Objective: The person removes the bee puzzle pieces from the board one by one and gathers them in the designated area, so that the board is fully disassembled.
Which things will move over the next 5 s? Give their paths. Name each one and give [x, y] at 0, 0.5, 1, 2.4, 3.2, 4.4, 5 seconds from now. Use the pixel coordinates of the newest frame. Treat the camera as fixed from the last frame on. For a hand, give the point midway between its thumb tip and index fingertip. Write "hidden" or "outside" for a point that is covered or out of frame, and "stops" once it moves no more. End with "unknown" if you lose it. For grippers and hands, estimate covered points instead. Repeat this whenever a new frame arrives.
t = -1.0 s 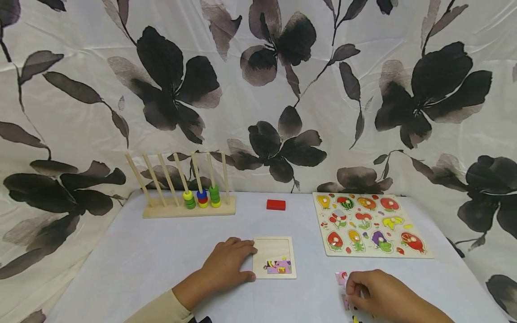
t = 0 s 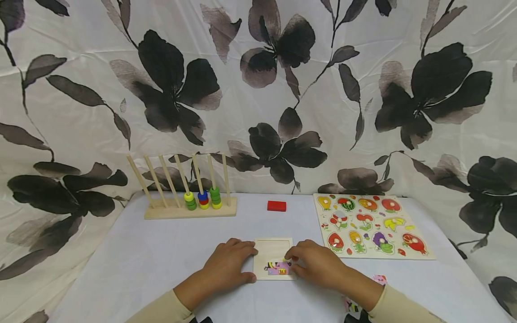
pink puzzle piece with bee stripes: [272, 268] [273, 268] [272, 268] [283, 264] [316, 263] [360, 278] [370, 291]
right hand: [281, 263] [270, 262] [271, 264] [280, 262] [315, 262] [355, 275] [366, 288]

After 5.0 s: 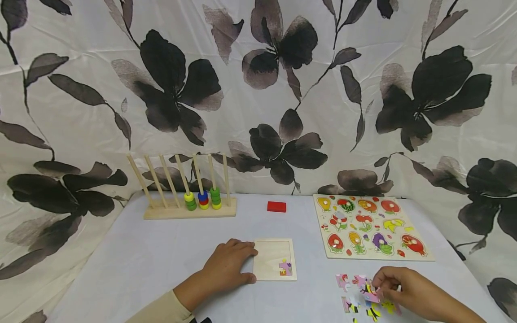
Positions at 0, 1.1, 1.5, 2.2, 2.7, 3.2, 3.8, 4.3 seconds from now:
pink puzzle piece with bee stripes: [370, 292] [375, 318] [376, 320] hidden hidden hidden hidden hidden
right hand: [366, 289] [372, 322] outside unknown

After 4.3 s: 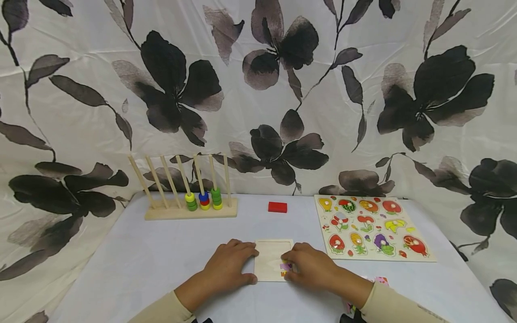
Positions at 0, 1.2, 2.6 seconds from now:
pink and purple corner puzzle piece: [286, 268] [314, 269] [393, 314]
right hand: [276, 268] [309, 261] [384, 305]

